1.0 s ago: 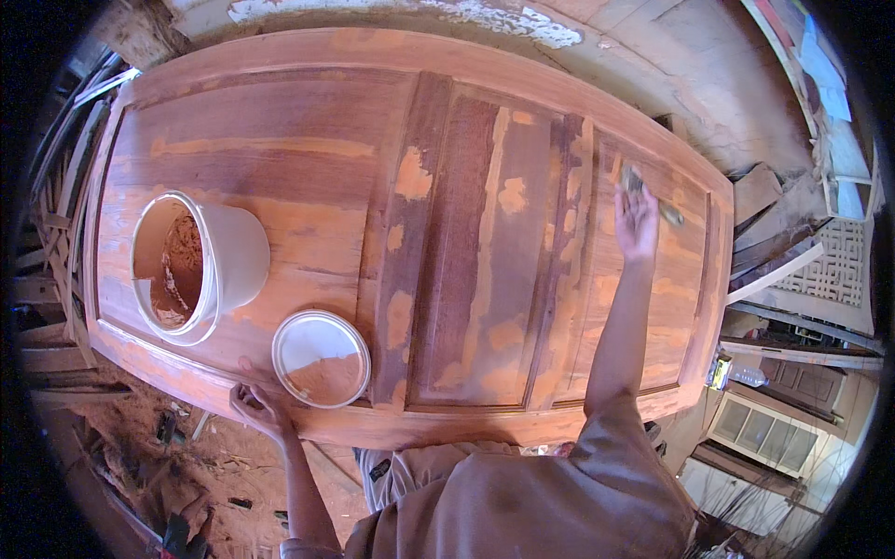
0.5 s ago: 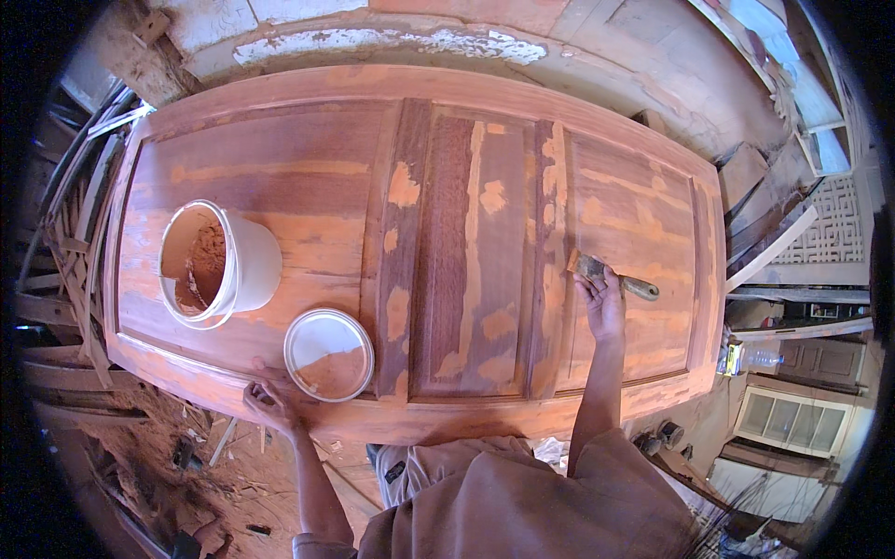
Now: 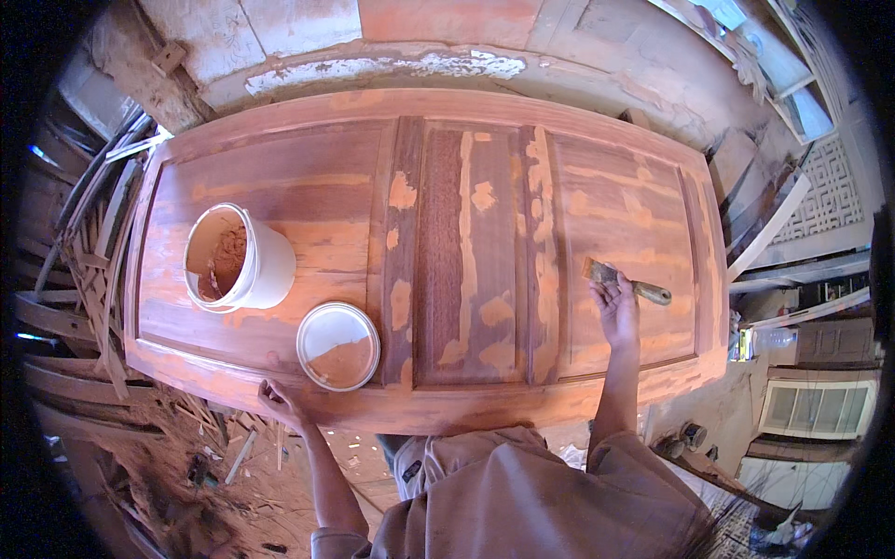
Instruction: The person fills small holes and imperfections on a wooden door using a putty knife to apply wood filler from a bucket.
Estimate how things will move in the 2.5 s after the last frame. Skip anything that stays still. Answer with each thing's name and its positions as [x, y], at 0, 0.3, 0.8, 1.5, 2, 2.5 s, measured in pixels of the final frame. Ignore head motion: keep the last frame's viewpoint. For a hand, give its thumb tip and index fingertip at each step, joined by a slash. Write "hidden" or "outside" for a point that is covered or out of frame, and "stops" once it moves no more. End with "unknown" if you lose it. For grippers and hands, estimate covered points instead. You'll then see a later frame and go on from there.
putty knife with green handle: [626, 282] [637, 287] [611, 288] [540, 214] [485, 219] [509, 234]
left hand: [272, 382]/[265, 383] [289, 421]/[284, 418] [403, 475]/[408, 474] [390, 472]/[393, 471] [343, 437]/[344, 437] [318, 417]/[317, 416]
right hand: [622, 274]/[610, 267] [632, 280]/[618, 272] [595, 284]/[583, 271] [523, 220]/[523, 216] [492, 227]/[496, 233] [499, 237]/[501, 241]

